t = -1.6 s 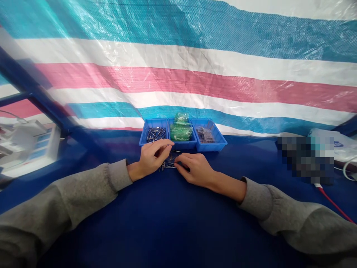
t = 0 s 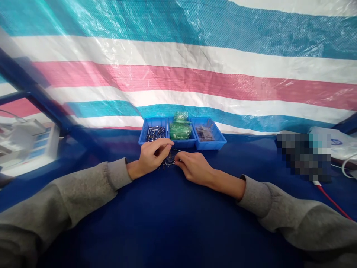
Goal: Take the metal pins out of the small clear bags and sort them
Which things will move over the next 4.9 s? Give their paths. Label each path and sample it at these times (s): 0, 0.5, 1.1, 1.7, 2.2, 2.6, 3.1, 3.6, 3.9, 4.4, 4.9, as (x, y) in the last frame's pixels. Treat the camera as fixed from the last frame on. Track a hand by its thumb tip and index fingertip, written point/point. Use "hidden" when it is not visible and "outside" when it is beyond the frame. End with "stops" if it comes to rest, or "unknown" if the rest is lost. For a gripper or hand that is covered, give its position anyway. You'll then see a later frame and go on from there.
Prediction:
metal pin in small clear bag: (172, 164) (177, 150) (179, 150) (179, 148) (177, 149) (179, 147) (179, 149) stops
left hand: (170, 146)/(173, 144) (169, 145)/(172, 143) (176, 149)/(172, 150) (175, 150)/(172, 150) (174, 149)/(174, 149) (173, 148)/(173, 147) (174, 149)/(174, 149) (173, 148)/(173, 148) (174, 149)/(173, 149) (174, 151)/(172, 151) (174, 152)/(170, 155)
right hand: (177, 163)/(177, 164) (182, 150)/(182, 154) (184, 148)/(185, 153) (184, 148)/(182, 151) (182, 151)/(180, 154) (185, 150)/(183, 149) (186, 151)/(185, 152) (186, 152)/(185, 151) (186, 152)/(185, 152) (185, 153)/(184, 154) (182, 153)/(181, 152)

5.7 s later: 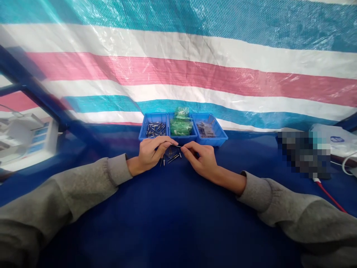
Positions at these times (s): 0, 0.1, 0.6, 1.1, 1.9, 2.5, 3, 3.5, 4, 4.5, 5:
left hand: (169, 143)/(176, 144) (170, 143)/(174, 145) (175, 147)/(174, 143) (177, 149)/(173, 144) (176, 148)/(173, 144) (177, 149)/(173, 144) (176, 148)/(172, 146) stops
right hand: (183, 148)/(182, 154) (182, 148)/(182, 154) (183, 148)/(182, 153) (186, 149)/(181, 144) (186, 148)/(181, 145) (185, 147)/(183, 148) (184, 148)/(182, 149) (183, 148)/(181, 150) (183, 149)/(182, 150) (182, 150)/(181, 151) (181, 151)/(180, 152)

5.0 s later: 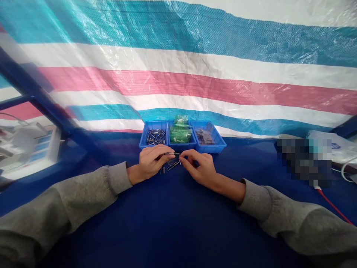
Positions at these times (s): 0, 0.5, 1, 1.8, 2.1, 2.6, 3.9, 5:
left hand: (174, 157)/(173, 155) (174, 158)/(173, 156) (175, 162)/(177, 162) (176, 169)/(184, 168) (177, 172)/(185, 172) (169, 148)/(173, 146) (168, 149)/(172, 149) (168, 148)/(172, 150)

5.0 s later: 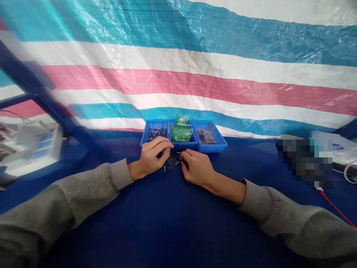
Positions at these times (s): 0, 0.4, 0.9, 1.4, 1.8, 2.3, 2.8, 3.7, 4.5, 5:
metal pin in small clear bag: (181, 162) (181, 161) (178, 151) (180, 151) (178, 152) (177, 152) (177, 154) (177, 153) (183, 153) (183, 152)
left hand: (169, 147)/(173, 149) (169, 148)/(174, 149) (172, 149)/(175, 149) (177, 153)/(176, 152) (176, 153)/(175, 151) (170, 151)/(177, 150) (173, 152)/(178, 145) (177, 157)/(177, 149) (178, 157)/(182, 154) (175, 157)/(182, 155)
right hand: (183, 162)/(181, 162) (184, 160)/(184, 162) (184, 153)/(182, 155) (185, 152)/(181, 152) (182, 153)/(180, 154) (179, 157)/(178, 162) (180, 157)/(179, 162) (184, 156)/(181, 159) (187, 153)/(186, 159) (187, 154)/(185, 158)

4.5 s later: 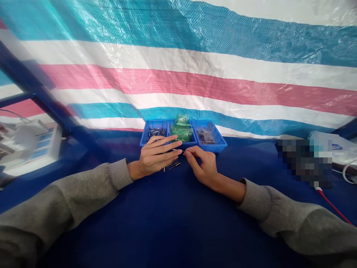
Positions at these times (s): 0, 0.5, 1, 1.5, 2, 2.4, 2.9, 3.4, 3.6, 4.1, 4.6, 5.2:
metal pin in small clear bag: (182, 153) (182, 152) (180, 153) (178, 152) (178, 153) (177, 152) (176, 154) (176, 155) (175, 154) (178, 153) (172, 151) (173, 151)
left hand: (177, 157)/(182, 154) (175, 157)/(182, 155) (176, 155)/(178, 150) (174, 154)/(172, 155) (173, 153)/(170, 155) (173, 152)/(170, 155) (175, 155)/(172, 154) (175, 157)/(174, 156) (174, 156)/(173, 156) (173, 156)/(176, 152) (164, 152)/(172, 150) (175, 154)/(174, 149)
right hand: (187, 153)/(185, 158) (187, 153)/(185, 158) (187, 154)/(183, 158) (184, 155)/(180, 155) (186, 156)/(177, 151) (183, 157)/(174, 145) (184, 156)/(178, 157) (182, 157)/(182, 163) (182, 156)/(180, 159) (181, 156)/(179, 159) (179, 158)/(174, 141) (180, 159)/(173, 146)

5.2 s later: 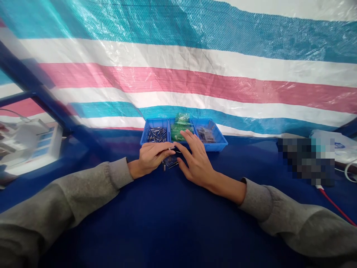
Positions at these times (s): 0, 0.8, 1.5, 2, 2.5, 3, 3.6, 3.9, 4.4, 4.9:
metal pin in small clear bag: hidden hidden hidden hidden hidden (174, 162) (179, 152) (179, 152) (178, 153) (172, 145)
left hand: (175, 153)/(174, 148) (176, 156)/(173, 152) (175, 157)/(173, 156) (166, 140)/(165, 142) (168, 138)/(167, 140) (171, 150)/(171, 153) (177, 153)/(172, 153) (176, 154)/(172, 154) (176, 156)/(174, 154) (165, 147)/(172, 147)
right hand: (180, 158)/(173, 145) (182, 155)/(180, 158) (176, 161)/(174, 161) (176, 162)/(173, 163) (178, 162)/(176, 163) (177, 165)/(179, 168) (184, 151)/(181, 153) (183, 153)/(179, 151) (181, 154)/(181, 161) (178, 159)/(185, 169)

